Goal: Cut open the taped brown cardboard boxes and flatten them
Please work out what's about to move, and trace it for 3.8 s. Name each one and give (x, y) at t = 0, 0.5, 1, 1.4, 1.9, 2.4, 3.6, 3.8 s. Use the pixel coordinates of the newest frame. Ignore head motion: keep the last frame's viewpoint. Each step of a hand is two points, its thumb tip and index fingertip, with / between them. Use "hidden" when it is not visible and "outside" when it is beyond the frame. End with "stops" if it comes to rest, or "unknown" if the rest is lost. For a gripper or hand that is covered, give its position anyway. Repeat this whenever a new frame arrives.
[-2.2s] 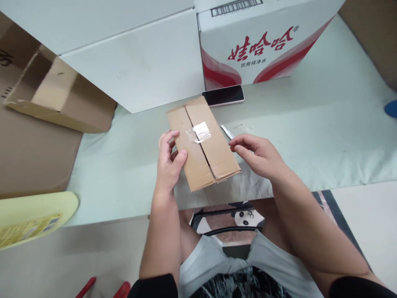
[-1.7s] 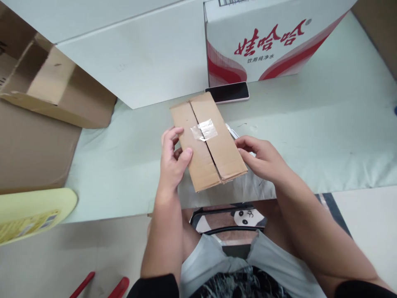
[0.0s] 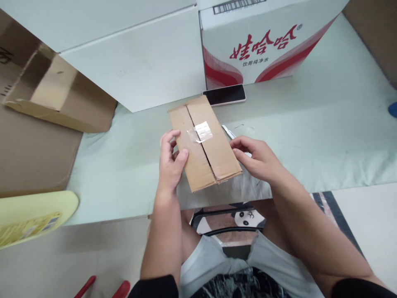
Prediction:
small brown cardboard box: (205, 143) (204, 143) (204, 143) (204, 142) (204, 142) (204, 142) (190, 146) (192, 138)
left hand: (186, 152)/(178, 134) (187, 151)/(179, 134) (186, 151)/(179, 133) (186, 151)/(178, 133) (186, 151)/(179, 133) (186, 148)/(178, 134) (165, 143)/(158, 135) (165, 141)/(158, 133)
right hand: (230, 151)/(227, 152) (230, 151)/(227, 152) (230, 152)/(228, 153) (230, 152)/(228, 153) (229, 151)/(229, 153) (228, 152)/(228, 154) (221, 162)/(216, 152) (228, 158)/(219, 136)

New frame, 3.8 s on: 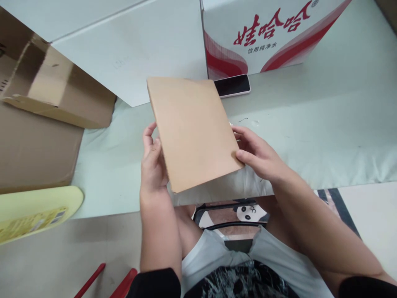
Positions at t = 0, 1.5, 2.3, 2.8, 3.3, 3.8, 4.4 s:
small brown cardboard box: (193, 132) (196, 132) (202, 134) (191, 131) (189, 121) (208, 125) (193, 112)
white utility knife: (233, 128) (233, 128) (253, 126) (244, 129) (239, 116) stops
left hand: (164, 136)/(157, 128) (187, 158)/(179, 136) (198, 161)/(192, 140) (170, 159)/(164, 136) (161, 147)/(162, 139) (188, 156)/(177, 138) (165, 153)/(139, 132)

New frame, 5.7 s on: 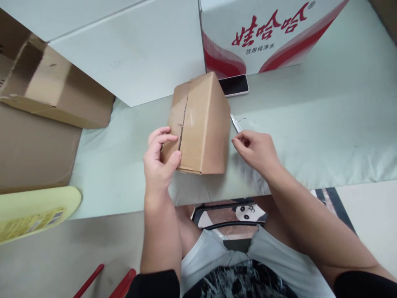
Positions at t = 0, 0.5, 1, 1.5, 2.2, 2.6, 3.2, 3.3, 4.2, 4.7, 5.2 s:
small brown cardboard box: (198, 125) (204, 127) (209, 129) stops
white utility knife: (238, 127) (251, 132) (284, 116) (284, 117) (283, 119) stops
left hand: (181, 151)/(175, 141) (190, 153)/(185, 141) (194, 153)/(189, 142) (190, 150)/(188, 142) (188, 149)/(188, 143) stops
right hand: (232, 141)/(235, 146) (249, 133)/(244, 119) (262, 124)/(257, 117) (260, 123)/(257, 118) (257, 122)/(257, 120) (254, 125)/(256, 120) (257, 127)/(259, 121) stops

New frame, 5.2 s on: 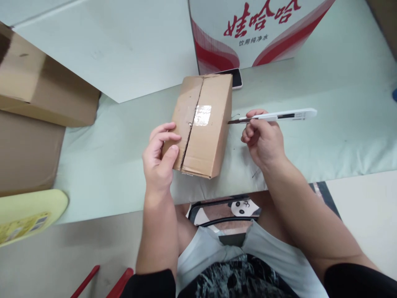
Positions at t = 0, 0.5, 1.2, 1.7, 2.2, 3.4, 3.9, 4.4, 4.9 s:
small brown cardboard box: (202, 125) (200, 125) (212, 128) (212, 128) (211, 126) (233, 131) (238, 132) stops
white utility knife: (275, 117) (274, 117) (304, 113) (321, 112) hidden (312, 129) (316, 136) (313, 140) (316, 144)
left hand: (177, 147)/(179, 141) (175, 147)/(178, 141) (185, 158)/(189, 148) (201, 164)/(195, 146) (210, 183)/(196, 141) (215, 179)/(216, 172) (226, 182)/(228, 180) stops
right hand: (250, 124)/(250, 117) (250, 124)/(250, 117) (279, 106)/(280, 104) (294, 109)/(298, 104) unknown

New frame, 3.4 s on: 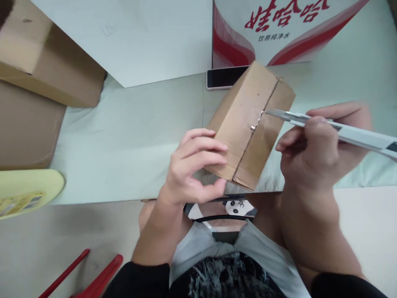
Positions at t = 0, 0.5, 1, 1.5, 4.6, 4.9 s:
small brown cardboard box: (248, 126) (254, 128) (253, 128) (252, 128) (224, 182) (218, 175)
white utility knife: (338, 131) (342, 138) (336, 143) (339, 146) (248, 109) (248, 109)
left hand: (223, 174)/(225, 167) (234, 178)/(238, 176) (236, 179)/(239, 177) (235, 179)/(237, 175) (186, 128)/(181, 138) (192, 126)/(187, 140)
right hand: (306, 122)/(313, 121) (303, 129)/(313, 126) (298, 133)/(307, 132) (293, 137)/(301, 139) (294, 147)/(242, 155) (306, 126)/(269, 150)

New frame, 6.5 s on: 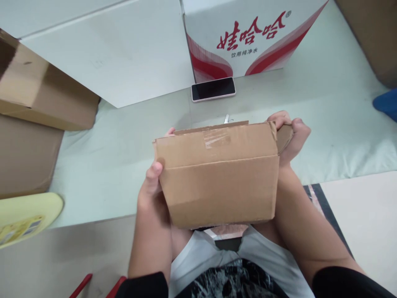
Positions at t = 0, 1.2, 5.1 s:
small brown cardboard box: (218, 174) (213, 177) (199, 132)
right hand: (293, 114)/(276, 138) (265, 117)/(269, 128) (241, 127)/(241, 119)

